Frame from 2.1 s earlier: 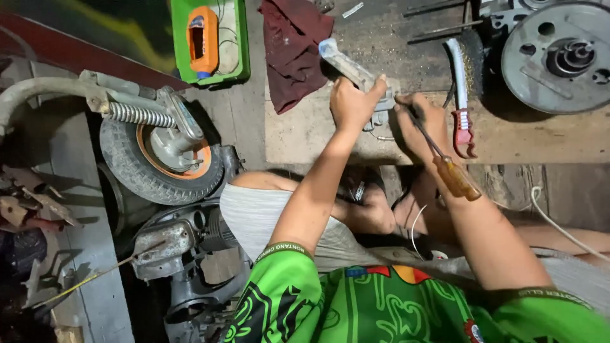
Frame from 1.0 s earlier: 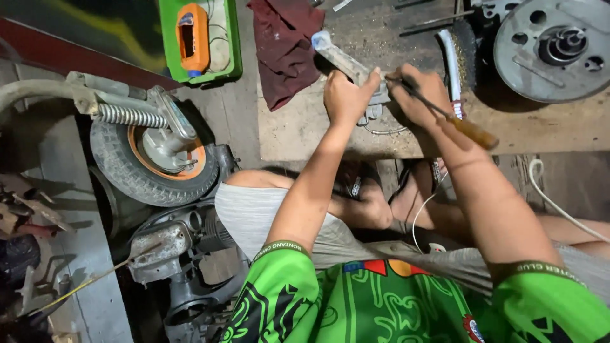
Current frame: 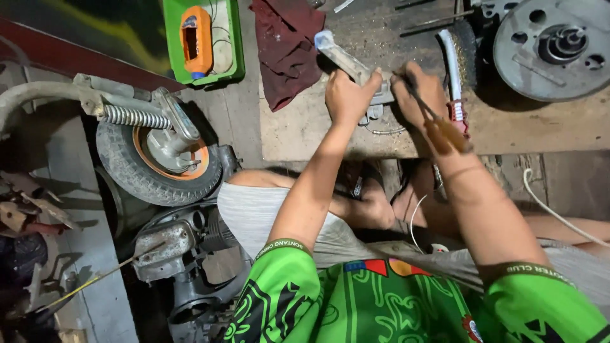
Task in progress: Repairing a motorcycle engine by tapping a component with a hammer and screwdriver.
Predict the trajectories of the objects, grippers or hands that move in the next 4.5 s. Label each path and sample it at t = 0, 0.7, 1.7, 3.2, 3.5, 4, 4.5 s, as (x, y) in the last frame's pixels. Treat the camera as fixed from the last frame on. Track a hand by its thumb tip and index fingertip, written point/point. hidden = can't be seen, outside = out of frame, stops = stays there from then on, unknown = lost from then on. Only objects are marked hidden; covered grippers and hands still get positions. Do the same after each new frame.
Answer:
amber-handled screwdriver: (437, 118) (477, 85) (417, 155) (402, 162) (429, 152) (425, 156) (433, 149)
grey metal engine component with blue-tipped arm: (356, 73) (355, 74) (362, 71) (369, 70) stops
right hand: (393, 81)/(395, 81) (412, 88)/(416, 88) (399, 111)/(400, 108) (392, 107)/(394, 116) (402, 104)/(405, 111) (404, 112)/(414, 128) (402, 104)/(411, 118)

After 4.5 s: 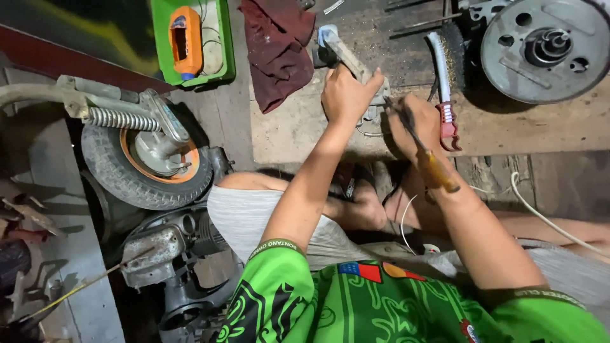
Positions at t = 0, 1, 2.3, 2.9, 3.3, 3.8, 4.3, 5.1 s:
amber-handled screwdriver: (423, 150) (415, 148) (408, 132) (400, 132) (405, 129) (402, 148) (400, 126) (409, 150)
right hand: (392, 106)/(401, 119) (389, 99)/(398, 109) (394, 90)/(396, 101) (381, 99)/(386, 99) (385, 98)/(395, 103) (388, 118)/(393, 109) (385, 90)/(391, 95) (387, 109)/(394, 120)

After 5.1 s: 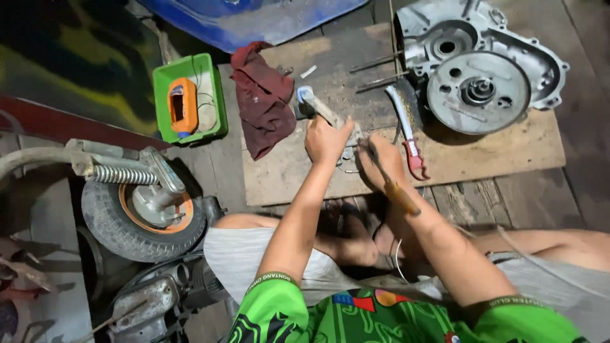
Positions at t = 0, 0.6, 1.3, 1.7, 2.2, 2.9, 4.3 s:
amber-handled screwdriver: (387, 180) (382, 182) (418, 148) (407, 138) (379, 166) (361, 144) (384, 176)
grey metal engine component with blue-tipped arm: (333, 120) (332, 118) (330, 119) (324, 121) (324, 120) (318, 122) (327, 123)
left hand: (351, 122)/(332, 125) (351, 120)/(330, 123) (348, 120)/(328, 125) (342, 121)/(322, 127) (344, 118)/(324, 125) (339, 120)/(321, 130) (346, 123)/(326, 130)
right hand: (363, 146)/(370, 155) (362, 147)/(368, 151) (369, 138)/(370, 134) (361, 131)/(364, 132) (355, 145)/(364, 144) (350, 135)/(354, 130) (362, 150)/(363, 149)

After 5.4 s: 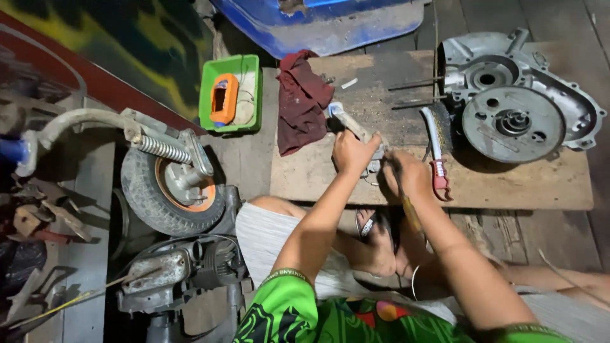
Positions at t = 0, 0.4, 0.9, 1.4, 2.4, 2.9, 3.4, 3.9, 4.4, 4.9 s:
amber-handled screwdriver: (402, 193) (402, 183) (406, 192) (406, 183) (412, 167) (412, 172) (412, 184) (399, 198) (410, 183) (398, 206)
right hand: (387, 168)/(388, 158) (387, 159)/(391, 152) (387, 169)/(391, 165) (387, 158)/(389, 154) (384, 147)/(380, 139) (387, 151)/(384, 149) (395, 157)/(395, 151) (388, 168)/(392, 166) (393, 155)/(390, 151) (386, 174)/(388, 172)

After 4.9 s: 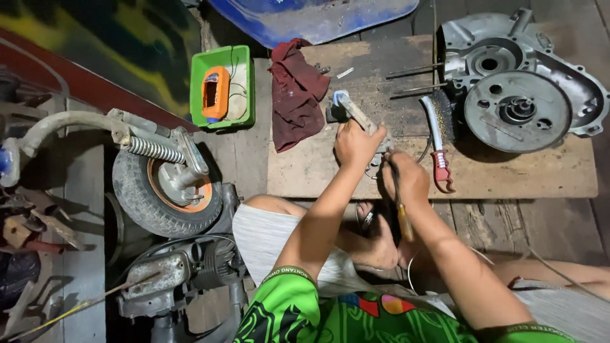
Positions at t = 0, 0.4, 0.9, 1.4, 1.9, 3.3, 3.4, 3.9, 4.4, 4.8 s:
amber-handled screwdriver: (398, 199) (409, 193) (411, 192) (410, 195) (427, 182) (405, 170) (397, 174) (391, 184) (400, 195) (400, 194)
right hand: (385, 167)/(387, 165) (389, 161)/(390, 159) (391, 163)/(389, 159) (389, 162)/(387, 156) (393, 152)/(394, 151) (394, 151)/(394, 147) (390, 153)/(392, 146) (379, 158)/(381, 155) (381, 158)/(381, 156) (385, 156)/(389, 154)

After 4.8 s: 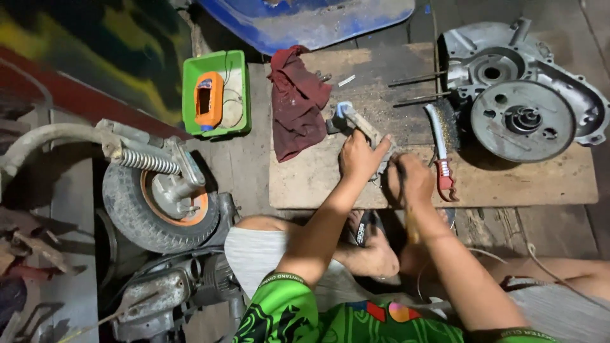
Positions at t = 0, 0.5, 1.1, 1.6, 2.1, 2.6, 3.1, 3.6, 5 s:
amber-handled screwdriver: (406, 204) (410, 208) (415, 193) (412, 208) (425, 193) (416, 209) (419, 200) (413, 211) (416, 189)

